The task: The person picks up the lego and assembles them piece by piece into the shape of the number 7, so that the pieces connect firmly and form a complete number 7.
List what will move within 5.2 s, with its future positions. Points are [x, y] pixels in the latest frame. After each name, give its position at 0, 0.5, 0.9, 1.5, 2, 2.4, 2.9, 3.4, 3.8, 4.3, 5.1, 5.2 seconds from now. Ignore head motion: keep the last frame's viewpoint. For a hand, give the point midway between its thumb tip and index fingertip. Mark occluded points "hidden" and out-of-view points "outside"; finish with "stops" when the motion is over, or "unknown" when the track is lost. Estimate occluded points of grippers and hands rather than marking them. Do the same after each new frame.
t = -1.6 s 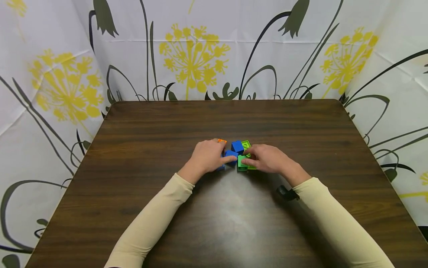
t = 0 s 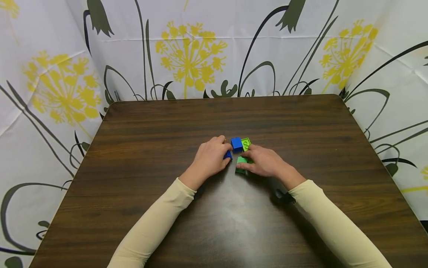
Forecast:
green square brick: [241, 165] [242, 163] [243, 162] [239, 150] [232, 148] [230, 151] stops
right hand: [231, 161] [231, 162] [232, 161] [231, 149] [223, 150] [220, 151] [221, 150] [221, 151] [221, 151] [221, 149] [225, 139] [225, 140]

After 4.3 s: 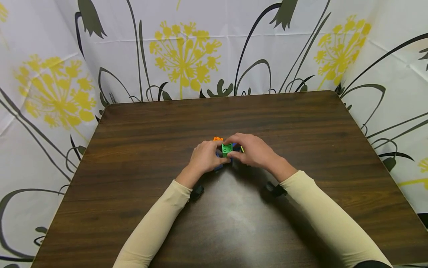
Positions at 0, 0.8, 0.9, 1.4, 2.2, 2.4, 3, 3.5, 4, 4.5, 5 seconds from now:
dark blue square brick: [236, 147] [232, 141] [232, 141] [234, 142] [236, 140] [238, 136] [236, 138] [229, 141] [227, 143] stops
right hand: [218, 149] [223, 139] [223, 139] [224, 142] [226, 140] [228, 136] [227, 136] [220, 140] [217, 142] stops

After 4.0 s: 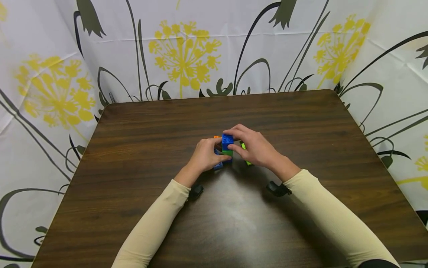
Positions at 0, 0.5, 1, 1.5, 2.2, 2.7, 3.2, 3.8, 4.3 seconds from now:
long lime green plate: [243, 146] [243, 146] [243, 146] [243, 146] [243, 146] [243, 146] [247, 146] [248, 144] [248, 135]
right hand: [217, 141] [217, 142] [217, 142] [217, 142] [217, 142] [221, 138] [238, 146] [241, 144] [239, 132]

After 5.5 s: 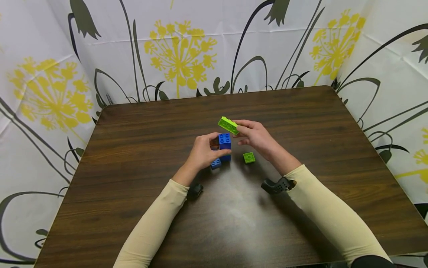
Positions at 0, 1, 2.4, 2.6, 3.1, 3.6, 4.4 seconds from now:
long lime green plate: [228, 126] [219, 135] stops
left hand: [220, 146] [220, 145] [220, 146] [220, 146] [220, 146] [220, 146] [207, 150]
right hand: [225, 125] [217, 138] [217, 140] [217, 140] [216, 141] [218, 136] [237, 159]

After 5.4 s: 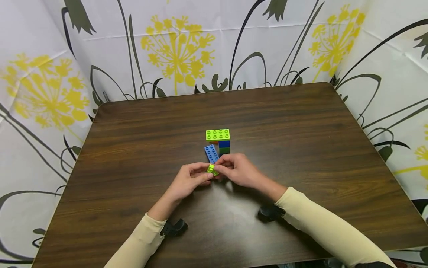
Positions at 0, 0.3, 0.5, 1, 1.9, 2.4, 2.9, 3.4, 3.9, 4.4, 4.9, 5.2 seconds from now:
small lime green square plate: [213, 170] [206, 167] [204, 167] [201, 165] [200, 135] [199, 138] [200, 142] stops
long light blue brick: [212, 153] [212, 153] [211, 152] [225, 166] [246, 133] [212, 127] [208, 133] stops
left hand: [205, 169] [198, 168] [197, 166] [197, 163] [191, 132] stops
right hand: [206, 169] [204, 165] [205, 165] [213, 172] [237, 137] [207, 130] [200, 131] [204, 126] [203, 128] stops

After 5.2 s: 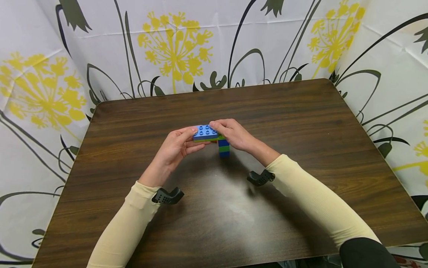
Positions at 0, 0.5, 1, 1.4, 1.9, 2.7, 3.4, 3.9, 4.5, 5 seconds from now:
right hand: [202, 127] [201, 128] [201, 127] [200, 127] [200, 127] [201, 136] [201, 135] [202, 135] [219, 121] [214, 137]

